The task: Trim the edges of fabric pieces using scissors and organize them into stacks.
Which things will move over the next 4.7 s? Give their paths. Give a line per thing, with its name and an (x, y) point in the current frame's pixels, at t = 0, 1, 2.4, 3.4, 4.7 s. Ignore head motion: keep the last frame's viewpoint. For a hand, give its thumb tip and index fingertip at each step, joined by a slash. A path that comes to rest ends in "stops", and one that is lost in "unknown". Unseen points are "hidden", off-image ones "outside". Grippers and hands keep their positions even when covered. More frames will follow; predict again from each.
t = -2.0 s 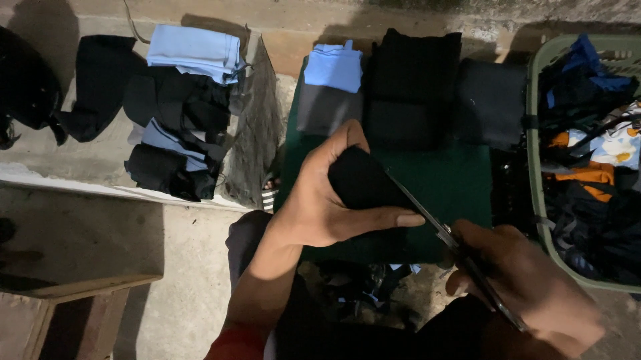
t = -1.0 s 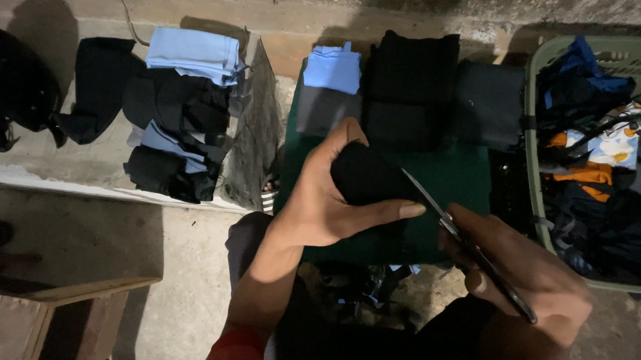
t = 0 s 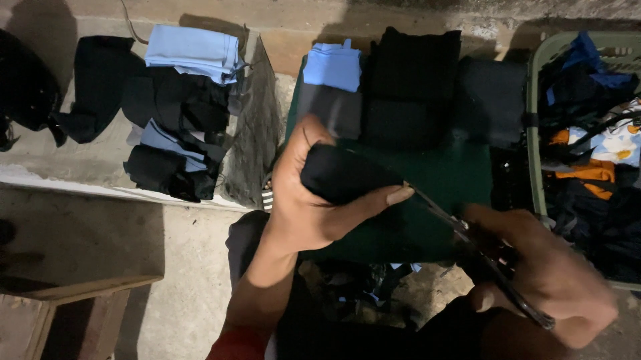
black fabric piece: (344, 174) (374, 184) (374, 185) (375, 185) (380, 188)
left hand: (400, 189)/(340, 167) (421, 206)/(369, 177) (424, 210)/(371, 179) (424, 210)/(371, 181) (431, 218)/(375, 181)
right hand: (467, 292)/(457, 243) (470, 276)/(453, 261) (453, 269)/(453, 267) (453, 262)/(458, 270) (471, 268)/(462, 264)

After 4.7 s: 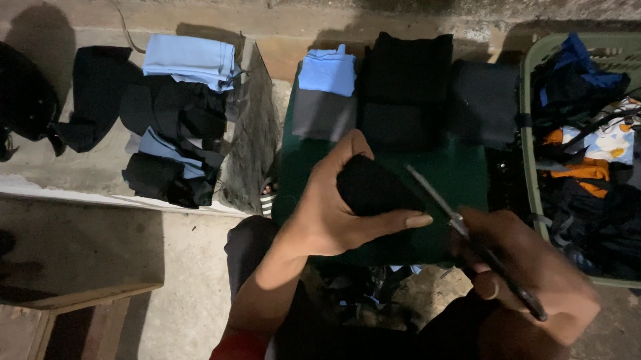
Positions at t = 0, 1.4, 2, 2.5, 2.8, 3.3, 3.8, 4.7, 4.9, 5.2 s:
metal scissors with black handles: (464, 230) (461, 236) (461, 235) (461, 237) (460, 236) (461, 236) (482, 197) (440, 178) (436, 184) hidden
black fabric piece: (373, 188) (388, 194) (388, 195) (389, 195) (390, 195) (390, 195) (380, 188) (358, 191) (384, 194) (414, 206)
left hand: (423, 216)/(368, 181) (433, 228)/(382, 189) (432, 230)/(384, 192) (434, 230)/(385, 192) (434, 229)/(385, 193) (434, 230)/(389, 191) (425, 209)/(372, 177) (416, 201)/(357, 180) (430, 211)/(373, 186) (445, 224)/(413, 199)
right hand: (465, 265)/(457, 262) (452, 266)/(452, 258) (448, 254)/(455, 269) (449, 260)/(433, 259) (451, 243)/(451, 273) (450, 241)/(451, 270) (466, 225)/(477, 231) (451, 176)/(449, 183) (455, 173)/(437, 164) (440, 212)/(442, 197)

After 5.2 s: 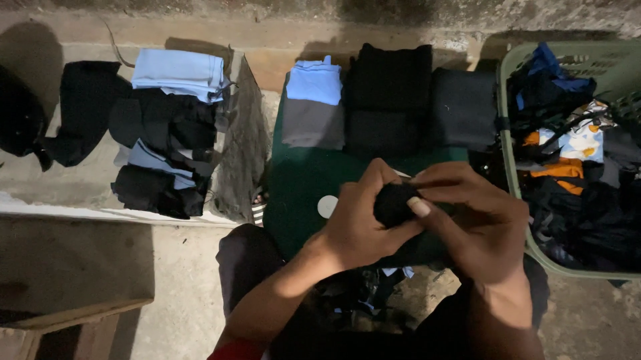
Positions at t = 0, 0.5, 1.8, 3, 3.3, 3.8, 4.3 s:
black fabric piece: (397, 204) (397, 203) (386, 186) (412, 210) (404, 204) (382, 191) (366, 167)
left hand: (426, 220)/(396, 198) (418, 225)/(403, 206) (308, 164)/(308, 162) (404, 208)/(410, 185) (386, 181)/(387, 185) (353, 153)/(356, 162) (294, 130)/(300, 140)
right hand: (421, 208)/(422, 194) (438, 186)/(442, 183) (455, 192)/(459, 163) (426, 185)/(424, 157) (426, 180)/(428, 153) (407, 216)/(422, 213) (447, 178)/(448, 166)

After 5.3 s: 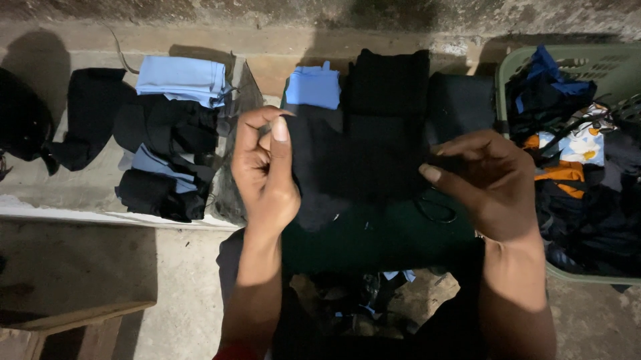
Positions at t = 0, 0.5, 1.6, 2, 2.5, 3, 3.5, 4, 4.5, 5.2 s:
black fabric piece: (351, 168) (324, 178) (339, 199) (341, 180) (357, 177) (353, 186) (354, 196) (352, 196) (344, 189) (349, 198)
left hand: (279, 127)/(286, 122) (290, 136)/(300, 127) (331, 149)/(344, 144) (365, 197)/(352, 128) (387, 192)/(381, 168) (376, 206)/(347, 180) (368, 221)/(350, 191) (367, 221)/(350, 191) (368, 211)/(345, 180) (368, 226)/(354, 193)
right hand: (429, 175)/(444, 159) (380, 222)/(366, 197) (364, 219)/(353, 211) (383, 194)/(379, 188) (402, 188)/(395, 185) (399, 206)/(389, 183) (384, 215)/(387, 211) (396, 207)/(392, 201) (406, 196)/(401, 193) (381, 215)/(366, 201)

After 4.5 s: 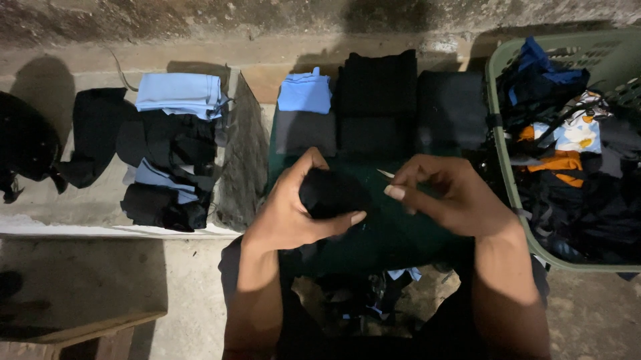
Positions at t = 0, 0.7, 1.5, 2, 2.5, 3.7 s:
black fabric piece: (333, 194) (339, 202) (337, 199) (331, 195) (316, 192) (298, 189)
left hand: (358, 215)/(333, 185) (358, 229)/(342, 197) (359, 224)/(337, 185) (359, 220)/(332, 182) (347, 197)/(323, 180) (329, 179)/(318, 168)
right hand: (395, 197)/(390, 194) (372, 218)/(357, 205) (389, 196)/(389, 197) (402, 166)/(396, 170) (425, 199)/(427, 200) (433, 196)/(411, 169)

